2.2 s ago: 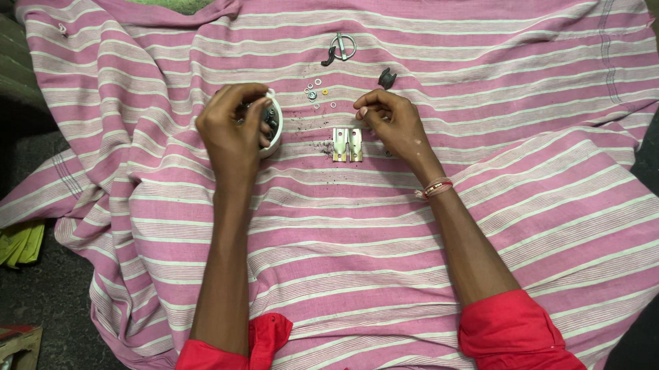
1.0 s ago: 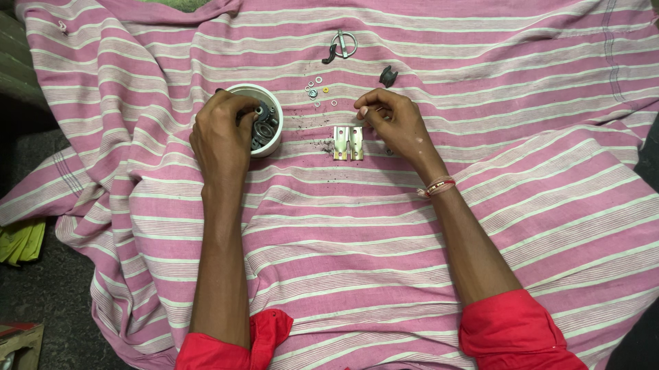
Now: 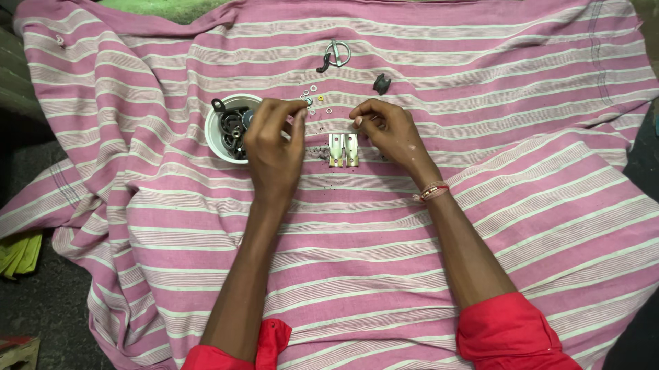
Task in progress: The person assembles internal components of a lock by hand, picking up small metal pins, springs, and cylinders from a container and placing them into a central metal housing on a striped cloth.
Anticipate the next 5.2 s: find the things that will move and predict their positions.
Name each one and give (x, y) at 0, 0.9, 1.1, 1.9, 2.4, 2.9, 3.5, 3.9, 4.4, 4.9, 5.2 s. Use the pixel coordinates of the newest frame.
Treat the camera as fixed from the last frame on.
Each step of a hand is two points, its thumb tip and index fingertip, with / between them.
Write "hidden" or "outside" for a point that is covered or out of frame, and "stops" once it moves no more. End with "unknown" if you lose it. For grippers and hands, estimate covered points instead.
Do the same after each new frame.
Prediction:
small metal ring nut: hidden (383, 160) (383, 160) (351, 143) (347, 140) (319, 116) (230, 121) (232, 123) (234, 128) stops
left hand: (301, 113)/(304, 105) (329, 149)/(329, 142) (329, 149)/(329, 142) (346, 148)/(344, 139) (345, 148)/(345, 133) (320, 122)/(320, 110) (229, 129)/(224, 117) (226, 134)/(223, 118) (224, 130)/(222, 117) (230, 134)/(226, 120) (234, 135)/(226, 121)
right hand: (360, 121)/(354, 118) (383, 145)/(381, 144) (389, 163)/(382, 154) (358, 148)/(353, 140) (356, 145)/(353, 133) (349, 134)/(347, 120) (353, 133)/(350, 123) (354, 134)/(352, 125) stops

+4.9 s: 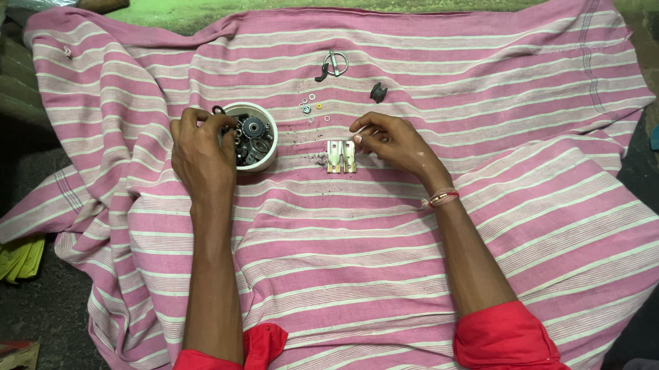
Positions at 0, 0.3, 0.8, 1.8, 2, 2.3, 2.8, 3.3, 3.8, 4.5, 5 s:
thin silver washer: (326, 118) (326, 118) (326, 118) (326, 118) (326, 118) (326, 118) (331, 121) (336, 124) stops
left hand: (233, 137)/(230, 122) (237, 137)/(229, 123) (232, 127)/(228, 120) (326, 149)/(328, 126) (320, 146)/(321, 114) (322, 144)/(323, 111) (323, 147)/(324, 112) (331, 142)/(331, 115) (330, 137)/(331, 118) stops
right hand: (355, 140)/(353, 133) (355, 140)/(352, 132) (356, 140)/(351, 132) (355, 136)/(353, 131) (358, 134)/(354, 131) (358, 134)/(354, 130) (357, 138)/(354, 133) (358, 138)/(349, 128) (356, 140)/(345, 124) (355, 140)/(344, 125) (343, 127)/(344, 123)

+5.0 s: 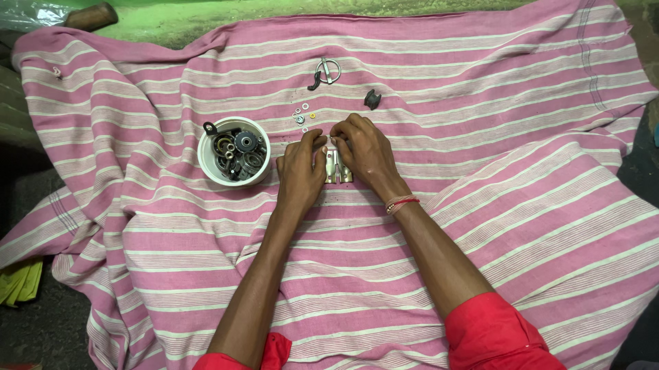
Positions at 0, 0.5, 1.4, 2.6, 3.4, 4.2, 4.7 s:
right hand: (334, 139)/(335, 135) (334, 128)/(331, 124) (325, 141)/(324, 136) (324, 142)/(326, 127) (324, 144)/(327, 125) stops

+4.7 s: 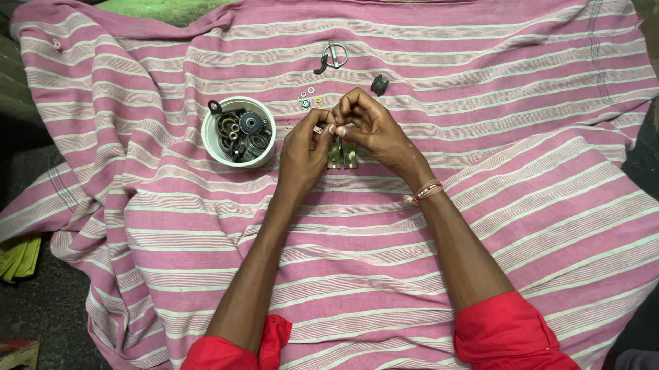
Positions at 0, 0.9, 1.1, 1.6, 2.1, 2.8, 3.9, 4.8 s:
thin silver washer: (336, 124) (337, 125) (338, 128) (338, 121) (334, 120) (329, 118) (329, 115) (229, 96)
left hand: (333, 126)/(332, 121) (334, 129)/(334, 125) (333, 130)/(334, 127) (333, 124)/(332, 119) (333, 122)/(333, 119) (326, 118)/(326, 114) (323, 117)/(325, 110) (221, 98)/(222, 99)
right hand: (333, 134)/(346, 117) (336, 136)/(351, 116) (337, 139)/(351, 119) (338, 130)/(349, 109) (334, 128)/(349, 111) (331, 121)/(346, 106) (333, 117)/(349, 100) (351, 104)/(355, 94)

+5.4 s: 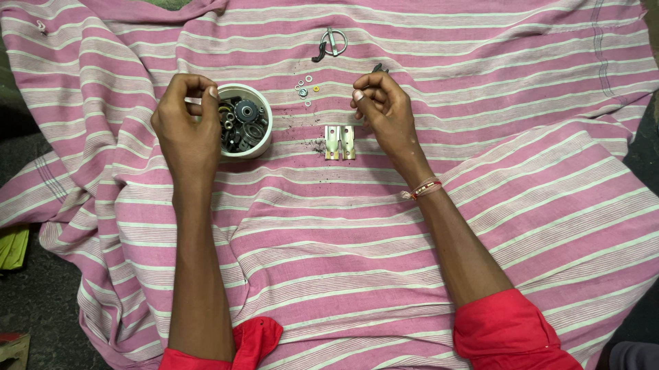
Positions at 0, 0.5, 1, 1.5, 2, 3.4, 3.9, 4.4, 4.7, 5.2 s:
brass-coloured metal latch plate: (348, 143) (348, 143) (348, 143) (348, 143) (350, 141) (337, 112) (336, 109) stops
left hand: (210, 89)/(210, 88) (215, 80)/(215, 77) (307, 103)/(310, 94) (320, 129)/(319, 125) (322, 129)/(320, 127) (318, 118)/(313, 112) (317, 117)/(314, 111) (314, 114)/(315, 115) (316, 110)/(317, 116) (319, 114)/(323, 117)
right hand: (355, 95)/(356, 88) (364, 90)/(361, 86) (399, 74)/(396, 72) (359, 118)/(357, 116) (363, 121)/(361, 124) (359, 108)/(352, 100) (363, 109)/(353, 96) (362, 103)/(353, 96) (360, 94)/(358, 104) (362, 93)/(357, 106)

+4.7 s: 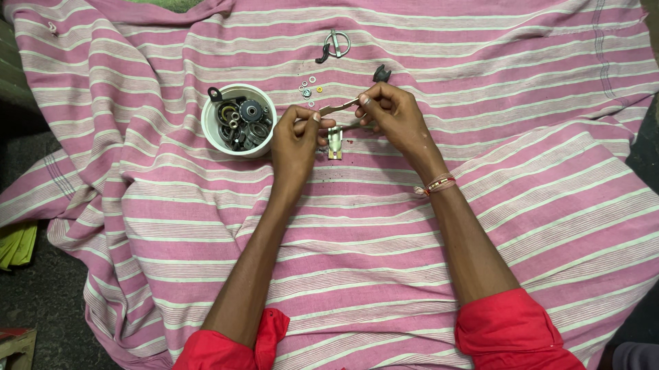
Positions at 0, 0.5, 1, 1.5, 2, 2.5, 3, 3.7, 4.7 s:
brass-coloured metal latch plate: (339, 107) (342, 109) (342, 111) (341, 109) (269, 77) (245, 104) (245, 109) (245, 115) (245, 115)
brass-coloured metal latch plate: (335, 143) (335, 143) (335, 143) (335, 143) (335, 143) (335, 143) (335, 143) (335, 143) (332, 129)
left hand: (319, 113)/(320, 118) (321, 116)/(325, 119) (320, 115)/(324, 118) (321, 114)/(322, 115) (246, 84)/(251, 86) (221, 98)/(222, 102) (261, 98)/(264, 93) (329, 157)/(327, 144) (315, 128)/(316, 122)
right hand: (362, 97)/(360, 107) (364, 95)/(359, 109) (362, 99)/(357, 115) (361, 100)/(357, 113) (363, 102)/(357, 112) (356, 107)/(356, 115) (351, 126)/(349, 127) (349, 135)/(343, 125) (349, 125)/(351, 122)

